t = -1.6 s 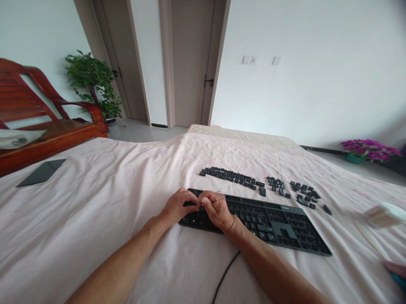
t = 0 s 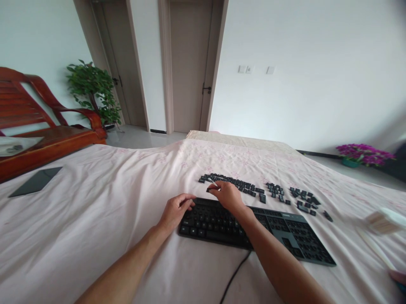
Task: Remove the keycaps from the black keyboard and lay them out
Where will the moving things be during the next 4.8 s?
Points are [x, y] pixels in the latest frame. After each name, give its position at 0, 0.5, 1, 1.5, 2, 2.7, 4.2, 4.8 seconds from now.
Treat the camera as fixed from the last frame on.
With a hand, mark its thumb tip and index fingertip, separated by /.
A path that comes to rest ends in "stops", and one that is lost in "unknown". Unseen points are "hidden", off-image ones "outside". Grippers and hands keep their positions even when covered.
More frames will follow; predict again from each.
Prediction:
wire keycap puller: [213, 182] [211, 175] [212, 178] [205, 202] [204, 204] [216, 203] [217, 178] [215, 180]
left hand: [192, 200]/[195, 198] [191, 200]/[196, 198] [192, 201]/[196, 199] [198, 210]/[200, 210] [201, 218]/[200, 216] [205, 219]/[204, 219] [192, 201]/[194, 189] [194, 203]/[200, 197]
right hand: [211, 190]/[210, 189] [211, 183]/[209, 181] [212, 172]/[207, 180] [199, 207]/[197, 210] [195, 209]/[195, 215] [208, 204]/[204, 217] [216, 183]/[215, 183] [215, 175]/[208, 184]

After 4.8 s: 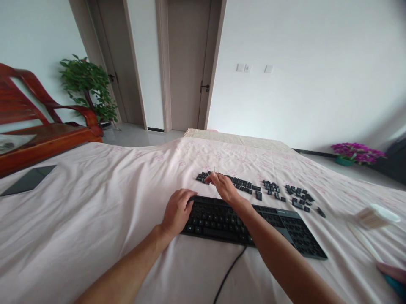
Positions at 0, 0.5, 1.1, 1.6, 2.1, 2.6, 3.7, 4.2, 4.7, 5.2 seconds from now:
wire keycap puller: [212, 178] [212, 194] [209, 200] [208, 205] [212, 207] [206, 196] [218, 178] [218, 177] [216, 192] [213, 201]
black keycap: hidden hidden hidden hidden hidden [201, 198] [214, 183] stops
left hand: [191, 201]/[197, 194] [197, 207]/[200, 209] [203, 211]/[200, 216] [204, 218]/[199, 219] [207, 218]/[205, 218] [200, 206]/[202, 195] [197, 204]/[202, 193] [196, 204]/[202, 194] [200, 208]/[205, 202] [207, 214]/[207, 215]
right hand: [212, 173]/[205, 182] [203, 198]/[196, 206] [203, 202]/[196, 211] [203, 206]/[196, 217] [210, 204]/[208, 220] [212, 194]/[205, 193] [216, 184]/[216, 183] [217, 178]/[216, 183] [211, 192]/[204, 200] [205, 210]/[202, 217]

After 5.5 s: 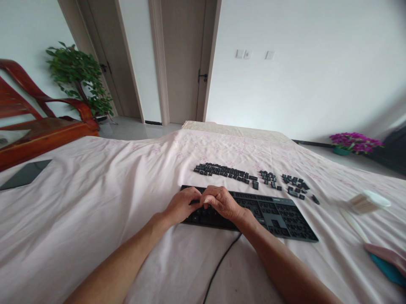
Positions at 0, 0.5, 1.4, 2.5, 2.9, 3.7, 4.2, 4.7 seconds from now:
wire keycap puller: [209, 190] [213, 187] [227, 188] [219, 173] [220, 170] [221, 181] [223, 186] [219, 193]
black keycap: hidden hidden hidden [211, 187] [216, 176] stops
left hand: [204, 203]/[205, 205] [205, 206]/[203, 207] [206, 207]/[212, 197] [199, 198]/[201, 182] [199, 200]/[204, 189] [201, 201]/[206, 191] [205, 202]/[208, 201] [214, 209]/[212, 205]
right hand: [202, 197]/[202, 208] [203, 194]/[200, 205] [223, 185]/[213, 197] [214, 186]/[213, 187] [218, 175]/[217, 176] [223, 168]/[214, 179] [213, 195]/[209, 203] [211, 196]/[210, 204]

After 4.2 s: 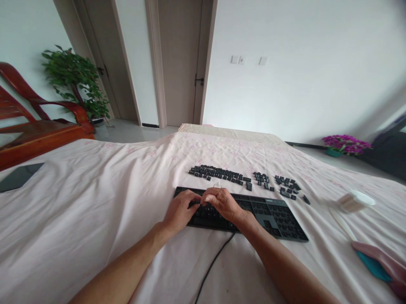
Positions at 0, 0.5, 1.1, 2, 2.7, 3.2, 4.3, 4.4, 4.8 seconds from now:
wire keycap puller: [215, 187] [212, 195] [212, 197] [215, 200] [224, 193] [205, 191] [220, 172] [220, 172] [250, 180]
black keycap: hidden hidden hidden hidden [212, 200] [203, 195] [215, 179] stops
left hand: [198, 204]/[202, 202] [207, 210]/[205, 206] [206, 209]/[204, 208] [209, 209]/[207, 209] [204, 207]/[211, 198] [201, 200]/[203, 188] [200, 200]/[203, 190] [201, 198]/[203, 189] [169, 187]/[172, 179]
right hand: [205, 196]/[202, 204] [203, 197]/[203, 205] [206, 198]/[203, 208] [213, 194]/[207, 206] [224, 188]/[212, 196] [209, 197]/[207, 197] [218, 178]/[217, 179] [219, 177]/[219, 180] [250, 185]/[250, 189]

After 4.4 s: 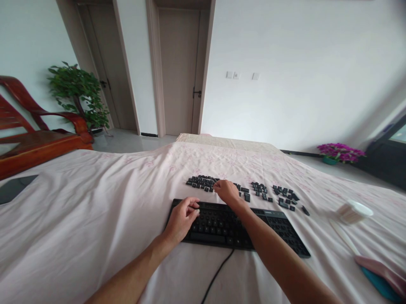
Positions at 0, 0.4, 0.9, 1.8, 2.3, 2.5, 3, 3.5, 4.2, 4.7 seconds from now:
wire keycap puller: [218, 182] [247, 192] [262, 202] [261, 204] [260, 204] [259, 203] [256, 202] [245, 198] [219, 202] [213, 210]
left hand: [197, 211]/[200, 201] [165, 199]/[168, 190] [165, 205]/[165, 197] [165, 206]/[165, 198] [164, 206]/[165, 197] [164, 206]/[165, 197] [166, 204]/[165, 195] [194, 215]/[196, 202] [202, 207]/[207, 210] [207, 214]/[208, 216]
right hand: [216, 188]/[216, 191] [247, 197]/[247, 200] [258, 206]/[258, 210] [260, 206]/[258, 210] [260, 206]/[258, 211] [258, 205]/[258, 211] [257, 204]/[259, 210] [243, 199]/[240, 193] [211, 210]/[206, 212] [208, 216]/[205, 218]

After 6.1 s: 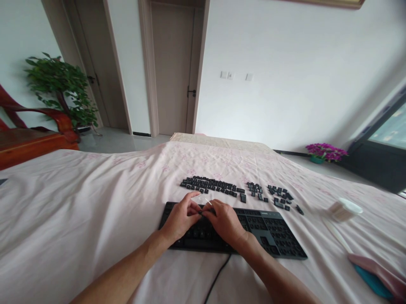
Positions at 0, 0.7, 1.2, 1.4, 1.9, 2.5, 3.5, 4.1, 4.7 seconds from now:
wire keycap puller: [208, 203] [217, 185] [228, 185] [224, 196] [221, 205] [216, 218] [209, 206] [219, 185] [215, 183]
black keycap: [201, 211] [212, 191] stops
black keycap: hidden hidden hidden hidden hidden hidden [204, 211] [217, 192] hidden
left hand: [201, 216]/[200, 194] [198, 215]/[205, 205] [200, 216]/[206, 209] [200, 217]/[206, 212] [202, 222]/[207, 221] [213, 230]/[211, 227] [205, 214]/[202, 198] [203, 220]/[211, 212] [203, 220]/[211, 213]
right hand: [206, 211]/[205, 212] [215, 190]/[214, 191] [219, 181]/[221, 193] [221, 189]/[217, 202] [209, 216]/[209, 223] [210, 219]/[210, 228] [209, 209]/[208, 209] [218, 190]/[217, 190] [212, 187]/[211, 189]

